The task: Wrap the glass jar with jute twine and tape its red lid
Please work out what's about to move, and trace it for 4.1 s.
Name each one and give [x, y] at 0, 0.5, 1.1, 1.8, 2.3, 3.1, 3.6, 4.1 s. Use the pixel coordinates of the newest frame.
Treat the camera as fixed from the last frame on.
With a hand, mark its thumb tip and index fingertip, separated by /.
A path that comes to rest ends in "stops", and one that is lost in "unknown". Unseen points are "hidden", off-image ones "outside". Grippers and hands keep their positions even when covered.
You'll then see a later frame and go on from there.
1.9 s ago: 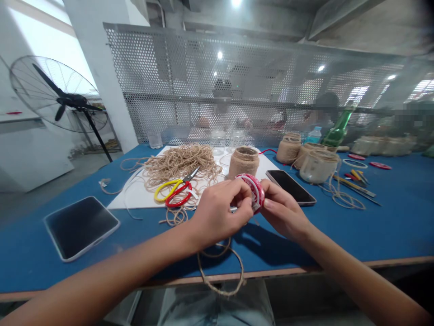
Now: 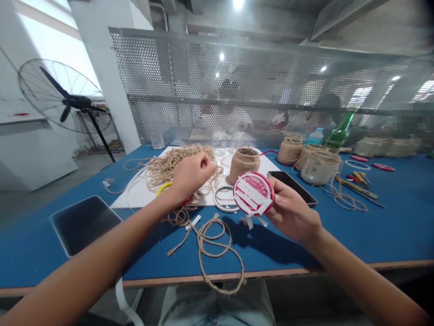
left hand: [210, 166]/[207, 169] [238, 186]/[233, 191] [247, 203]/[242, 202] [245, 203]/[241, 204] [247, 205]/[241, 205] [242, 202]/[238, 204] stops
right hand: [274, 198]/[274, 197] [268, 195]/[269, 195] [265, 197]/[263, 199] [262, 200]/[260, 201] [261, 199]/[260, 200] [258, 201]/[256, 204] stops

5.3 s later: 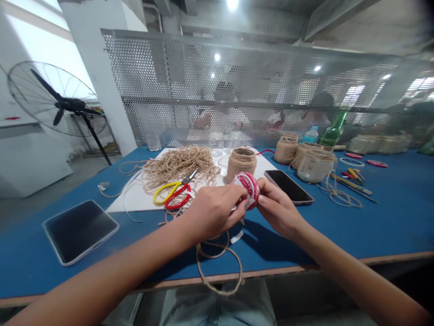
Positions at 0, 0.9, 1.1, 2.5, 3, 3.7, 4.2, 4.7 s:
left hand: [245, 205]/[243, 202] [235, 201]/[236, 204] [236, 199]/[235, 201] [246, 206]/[240, 204] [243, 205]/[241, 204] [242, 204]/[240, 204] [238, 204]/[238, 205] [211, 175]/[210, 175]
right hand: [258, 196]/[255, 199] [260, 199]/[258, 201] [262, 199]/[258, 200] [259, 199]/[256, 201] [259, 200]/[257, 202] [257, 201]/[254, 203] [257, 202]/[254, 204] [265, 198]/[265, 197]

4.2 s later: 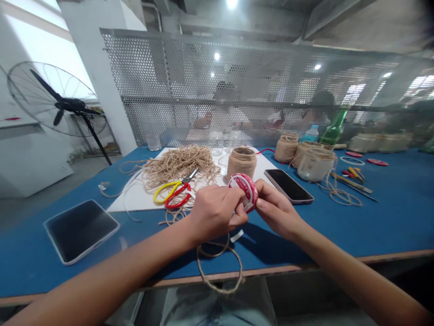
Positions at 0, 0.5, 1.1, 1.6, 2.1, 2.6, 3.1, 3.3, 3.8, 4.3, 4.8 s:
left hand: [238, 203]/[238, 204] [211, 174]/[210, 174] [216, 173]/[209, 175] [244, 206]/[241, 207] [244, 206]/[241, 204] [244, 205]/[240, 204] [243, 202]/[236, 201] [242, 202]/[239, 201] [242, 203]/[237, 203] [244, 204]/[241, 203] [241, 201]/[240, 203]
right hand: [257, 201]/[254, 203] [265, 197]/[265, 196] [272, 195]/[270, 193] [258, 200]/[255, 201] [254, 199]/[253, 202] [254, 199]/[251, 203] [252, 198]/[249, 202] [252, 198]/[250, 201] [255, 197]/[252, 199] stops

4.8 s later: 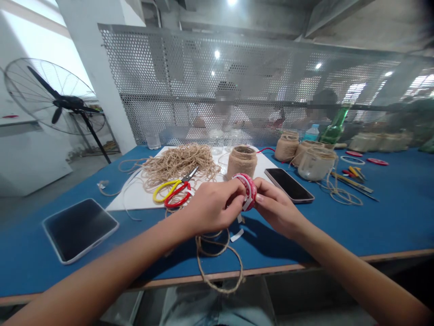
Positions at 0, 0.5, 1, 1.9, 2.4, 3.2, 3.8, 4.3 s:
red jar lid with white tape: [245, 192] [246, 192] [246, 188] [249, 182] [246, 183] [247, 183] [247, 186] [244, 193]
left hand: [241, 200]/[240, 202] [244, 197]/[241, 200] [244, 203]/[246, 199] [244, 201]/[240, 204] [241, 202]/[237, 205] [240, 199]/[236, 202] [241, 196]/[239, 194] [243, 195]/[236, 193]

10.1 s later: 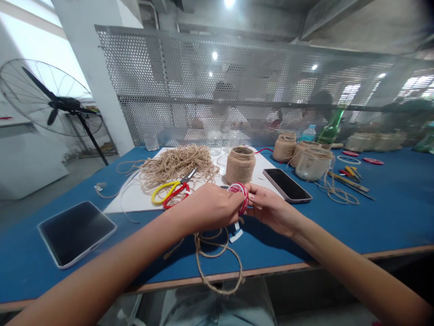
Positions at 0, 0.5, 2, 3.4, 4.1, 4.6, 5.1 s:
left hand: [238, 209]/[233, 204] [240, 210]/[235, 206] [238, 208]/[234, 203] [241, 198]/[241, 193] [240, 199]/[237, 192] [237, 199]/[235, 198] [241, 199]/[241, 203]

